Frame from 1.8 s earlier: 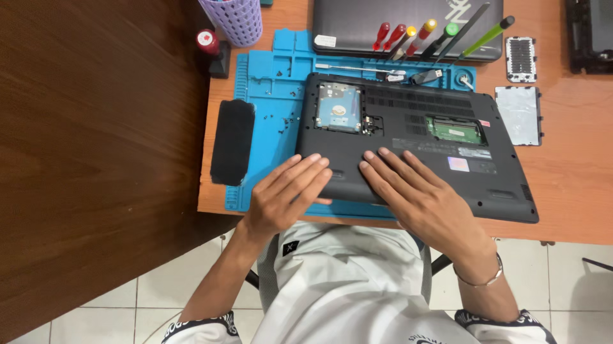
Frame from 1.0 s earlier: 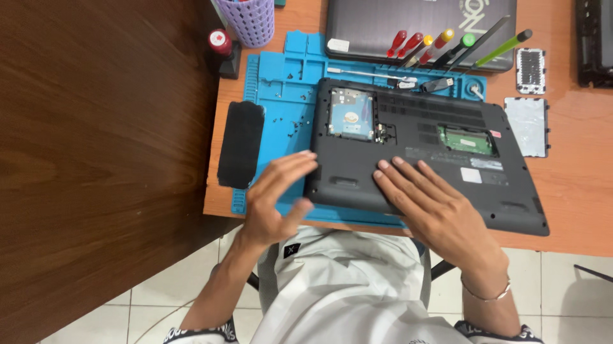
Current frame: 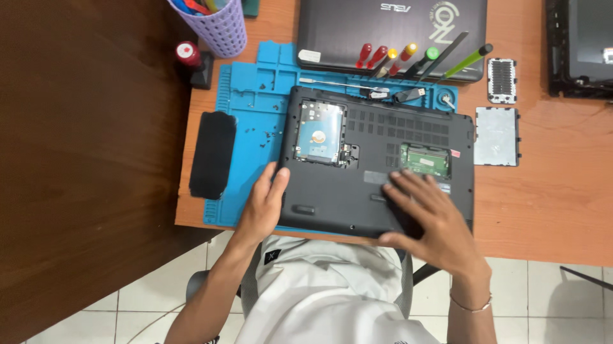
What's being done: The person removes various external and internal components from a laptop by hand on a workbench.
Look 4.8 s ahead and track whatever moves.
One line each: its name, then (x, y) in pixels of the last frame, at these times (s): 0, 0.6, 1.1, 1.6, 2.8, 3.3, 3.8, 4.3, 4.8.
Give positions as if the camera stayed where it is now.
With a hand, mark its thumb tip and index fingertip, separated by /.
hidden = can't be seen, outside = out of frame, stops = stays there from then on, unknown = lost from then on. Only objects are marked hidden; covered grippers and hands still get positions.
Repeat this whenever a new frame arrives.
black upside-down laptop with open bays: (377, 164) (369, 169) (367, 174) (366, 180) (372, 207) (367, 211) (371, 201) stops
left hand: (284, 170)/(291, 166) (279, 167)/(281, 181) (278, 177)/(281, 188) (284, 183)/(279, 184) (282, 158)/(283, 173) (270, 141)/(272, 162) (306, 128)/(294, 144) (324, 135)/(309, 138) (339, 144)/(316, 148)
right hand: (379, 241)/(386, 186) (431, 190)/(464, 168) (428, 195)/(461, 172) (432, 189)/(459, 177) (474, 188)/(455, 186) (467, 186)/(447, 181) (471, 175)/(452, 167) stops

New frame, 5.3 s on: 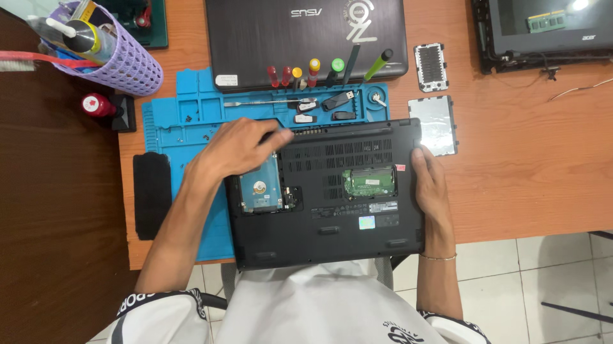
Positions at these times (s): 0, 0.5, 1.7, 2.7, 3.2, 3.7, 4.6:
left hand: (286, 135)/(273, 145) (296, 123)/(274, 144) (394, 119)/(370, 125) (416, 119)/(394, 122) (345, 126)/(330, 126) (253, 132)/(251, 135) (246, 203)/(226, 186)
right hand: (418, 150)/(403, 144) (419, 149)/(404, 146) (422, 149)/(407, 146) (418, 153)/(405, 146) (408, 152)/(403, 143) (415, 152)/(401, 146) (417, 161)/(408, 156)

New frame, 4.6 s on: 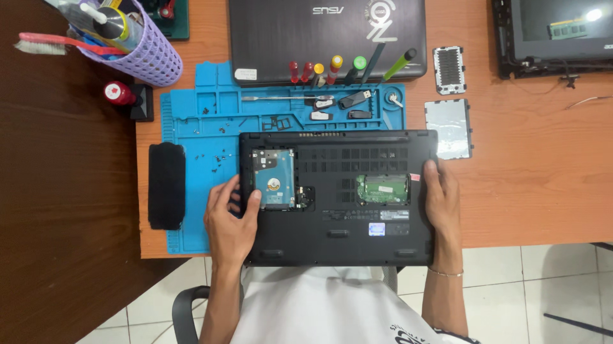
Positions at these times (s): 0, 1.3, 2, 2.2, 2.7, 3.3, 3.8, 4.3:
black upside-down laptop with open bays: (338, 199) (330, 177) stops
left hand: (258, 194)/(239, 176) (249, 180)/(234, 166) (277, 197)/(267, 173) (282, 204)/(273, 176) (262, 207)/(259, 187) (276, 210)/(275, 189) (263, 208)/(263, 192) (253, 205)/(248, 184)
right hand: (432, 163)/(422, 159) (413, 139)/(422, 153) (403, 149)/(421, 133) (341, 175)/(347, 150) (291, 205)/(284, 181) (290, 207)/(284, 177) (287, 206)/(278, 181) (288, 206)/(275, 179)

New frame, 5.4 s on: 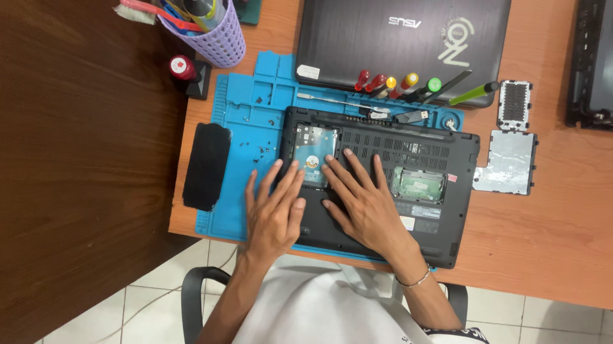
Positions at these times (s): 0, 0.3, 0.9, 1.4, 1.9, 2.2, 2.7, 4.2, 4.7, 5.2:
left hand: (300, 199)/(301, 172) (312, 188)/(308, 156) (334, 171)/(330, 135) (333, 156)/(332, 123) (333, 153)/(321, 117) (336, 153)/(320, 113) (331, 158)/(324, 118) (476, 148)/(485, 137) (513, 121)/(529, 100) (522, 123)/(533, 103)
right hand: (326, 203)/(325, 167) (325, 193)/(328, 153) (335, 184)/(342, 146) (335, 184)/(342, 145) (336, 183)/(343, 144) (343, 182)/(357, 140) (367, 179)/(387, 139) (514, 127)/(550, 130) (511, 135)/(544, 137) (519, 138)/(553, 134)

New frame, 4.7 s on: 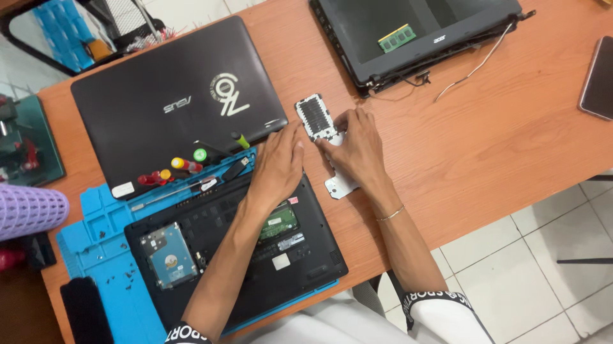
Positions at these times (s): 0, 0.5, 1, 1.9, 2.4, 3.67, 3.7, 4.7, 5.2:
small vented RAM cover: (315, 117) (317, 119) (308, 122) (306, 153) (291, 188) (290, 227) (290, 227) (292, 230) (293, 232)
left hand: (300, 143)/(298, 122) (307, 138)/(303, 120) (301, 127)/(297, 115) (293, 152)/(293, 136) (266, 192)/(269, 178) (280, 255)/(267, 219) (280, 256)/(267, 220) (282, 258)/(268, 227) (282, 259)/(268, 229)
right hand: (318, 144)/(339, 128) (321, 144)/(339, 124) (318, 144)/(326, 136) (316, 151)/(311, 130) (302, 183)/(291, 165) (316, 235)/(299, 207) (315, 236)/(298, 207) (318, 238)/(304, 208) (318, 238)/(307, 212)

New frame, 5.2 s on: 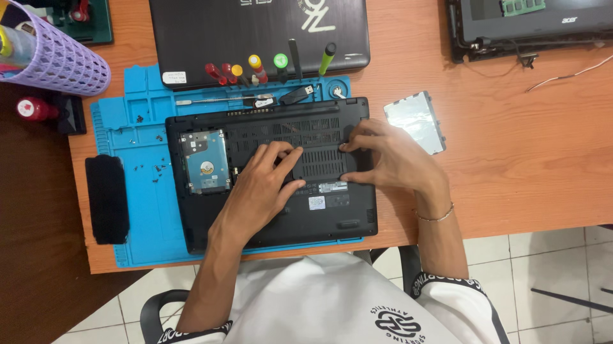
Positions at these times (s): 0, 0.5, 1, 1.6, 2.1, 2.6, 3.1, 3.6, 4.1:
small vented RAM cover: (320, 164) (319, 163) (318, 164) (319, 166) (318, 164) (321, 164) (308, 160) (305, 158) (304, 154)
left hand: (303, 188)/(301, 151) (303, 185)/(300, 150) (300, 186)/(300, 152) (300, 182)/(301, 152) (304, 189)/(301, 154) (307, 183)/(302, 152) (309, 182)/(302, 150) (290, 177)/(294, 149) (279, 173)/(279, 141)
right hand: (348, 182)/(347, 150) (347, 181)/(347, 149) (345, 181)/(346, 150) (345, 182)/(345, 152) (344, 182)/(346, 150) (347, 183)/(346, 154) (327, 180)/(359, 142) (322, 176)/(355, 142) (303, 171)/(354, 134)

